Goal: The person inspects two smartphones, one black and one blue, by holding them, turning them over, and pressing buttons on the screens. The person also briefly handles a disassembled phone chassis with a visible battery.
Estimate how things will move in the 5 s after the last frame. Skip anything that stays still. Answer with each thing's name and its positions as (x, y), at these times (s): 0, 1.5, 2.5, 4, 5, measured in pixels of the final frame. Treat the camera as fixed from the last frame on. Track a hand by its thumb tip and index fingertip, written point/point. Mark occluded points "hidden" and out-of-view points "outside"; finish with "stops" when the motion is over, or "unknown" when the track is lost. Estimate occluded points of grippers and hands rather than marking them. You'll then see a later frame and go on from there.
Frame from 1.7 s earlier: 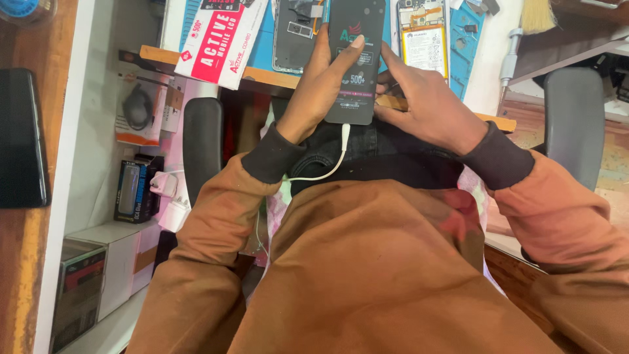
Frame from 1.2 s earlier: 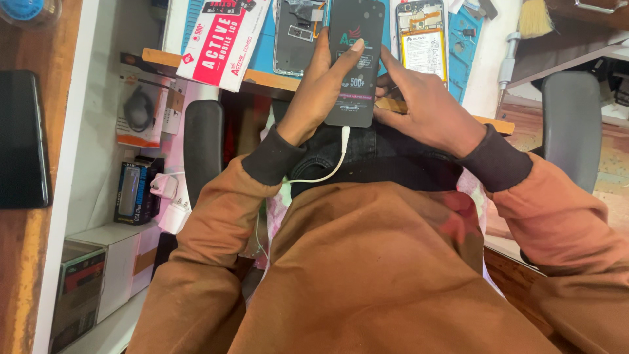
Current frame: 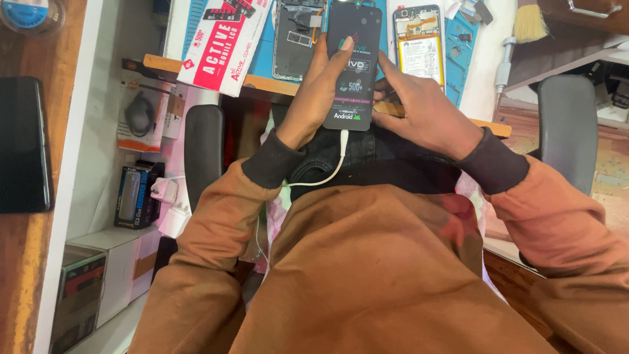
blue smartphone with exposed battery: (420, 51) (420, 51) (420, 51) (453, 31) (474, 1)
left hand: (348, 42)/(352, 29) (339, 35)/(353, 30) (323, 28)/(366, 41) (327, 37)/(365, 47) (340, 33)/(348, 31)
right hand: (371, 115)/(376, 45) (369, 117)/(375, 44) (405, 69)/(396, 41) (490, 7)/(445, 6) outside

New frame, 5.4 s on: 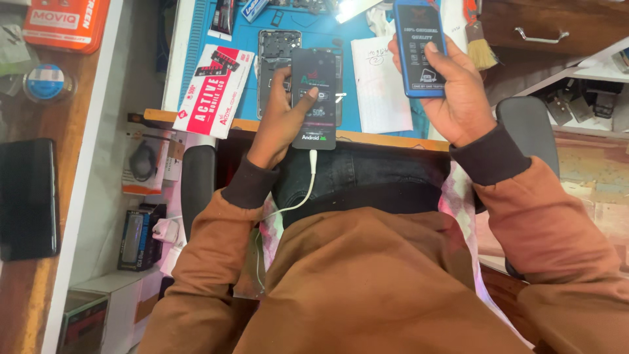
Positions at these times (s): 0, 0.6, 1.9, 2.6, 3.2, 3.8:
black Vivo smartphone with white cable: (314, 98) (321, 103) (306, 83) stops
blue smartphone with exposed battery: (422, 46) (417, 59) (357, 106) (345, 120) (340, 123) (339, 126)
left hand: (316, 91)/(302, 72) (327, 96)/(306, 63) (347, 126)/(311, 53) (340, 122)/(338, 113) (324, 106)/(324, 103) (322, 106)/(325, 104)
right hand: (433, 46)/(416, 29) (426, 55)/(411, 36) (383, 104)/(374, 86) (356, 138)/(363, 117) (338, 152)/(354, 105) (344, 145)/(348, 106)

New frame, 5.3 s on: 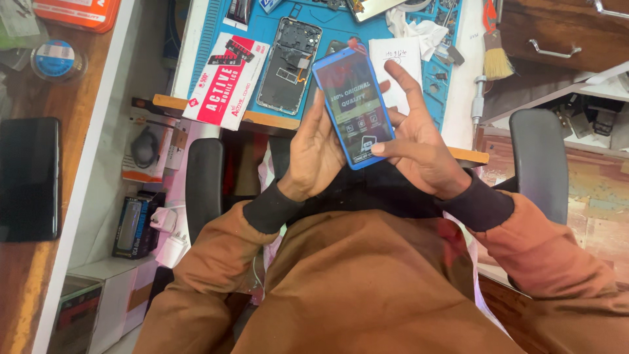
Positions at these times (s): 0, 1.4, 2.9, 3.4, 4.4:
blue smartphone with exposed battery: (355, 108) (379, 109) (374, 107) (372, 106) (360, 109)
left hand: (312, 97)/(355, 78) (336, 108)/(366, 81) (331, 108)/(361, 81) (333, 111)/(359, 80) (385, 157)/(327, 61)
right hand: (376, 149)/(390, 65) (367, 132)/(387, 76) (393, 112)/(394, 68) (367, 143)/(397, 60) (392, 115)/(376, 92)

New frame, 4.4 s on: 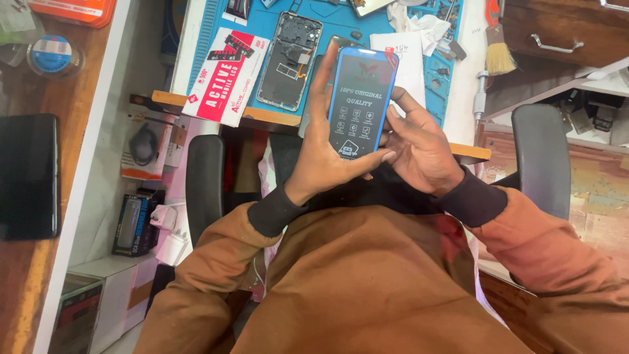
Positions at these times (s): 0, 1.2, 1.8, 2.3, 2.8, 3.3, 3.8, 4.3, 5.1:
blue smartphone with exposed battery: (361, 105) (358, 108) (372, 112) (355, 119) (356, 121) (355, 120) (357, 121) (360, 108) (369, 113)
left hand: (386, 153)/(327, 56) (384, 153)/(319, 54) (355, 112)/(355, 67) (389, 149)/(352, 66) (385, 150)/(354, 68) (390, 155)/(324, 58) (386, 155)/(329, 57) (333, 113)/(330, 70) (340, 105)/(364, 75)
right hand: (393, 111)/(376, 87) (391, 113)/(376, 95) (407, 95)/(384, 86) (393, 111)/(367, 98) (387, 119)/(360, 102) (391, 116)/(367, 97) (390, 122)/(365, 103) (381, 136)/(377, 70) (371, 133)/(397, 53)

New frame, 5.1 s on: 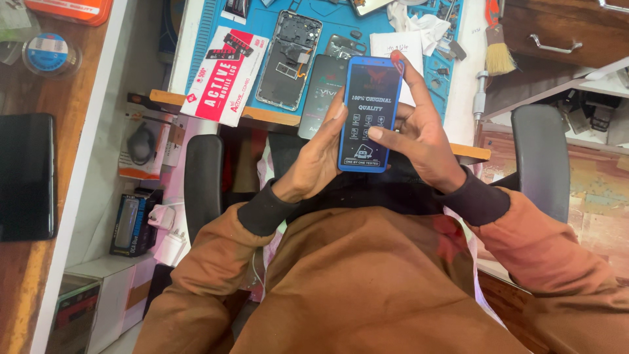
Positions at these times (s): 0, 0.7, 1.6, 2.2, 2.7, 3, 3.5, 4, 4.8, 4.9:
blue smartphone with exposed battery: (370, 114) (370, 115) (368, 119) (357, 114) (350, 122) (354, 123) (378, 118) (396, 86) stops
left hand: (341, 106)/(365, 76) (333, 104)/(371, 89) (337, 108)/(371, 90) (363, 129)/(356, 78) (382, 150)/(338, 80) (379, 148)/(336, 73) (384, 142)/(354, 74) (377, 139)/(363, 113) (376, 141)/(361, 88) (378, 145)/(359, 84)
right hand: (372, 134)/(398, 54) (386, 123)/(396, 56) (357, 156)/(391, 59) (399, 98)/(384, 70) (385, 113)/(380, 84) (382, 119)/(392, 71) (392, 110)/(388, 80) (428, 86)/(418, 59) (423, 104)/(421, 49) (431, 100)/(426, 45)

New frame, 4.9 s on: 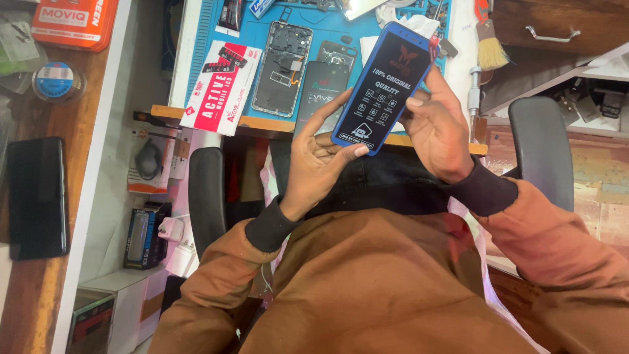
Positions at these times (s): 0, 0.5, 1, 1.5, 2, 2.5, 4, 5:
left hand: (367, 149)/(345, 91) (373, 158)/(342, 88) (373, 159)/(342, 89) (377, 161)/(346, 91) (373, 159)/(348, 95) (378, 164)/(346, 94) (378, 160)/(348, 94) (380, 167)/(345, 92)
right hand: (415, 102)/(407, 49) (373, 150)/(405, 48) (373, 142)/(400, 55) (375, 126)/(390, 62) (369, 136)/(387, 64) (392, 110)/(394, 64) (375, 140)/(394, 67) (386, 129)/(393, 67)

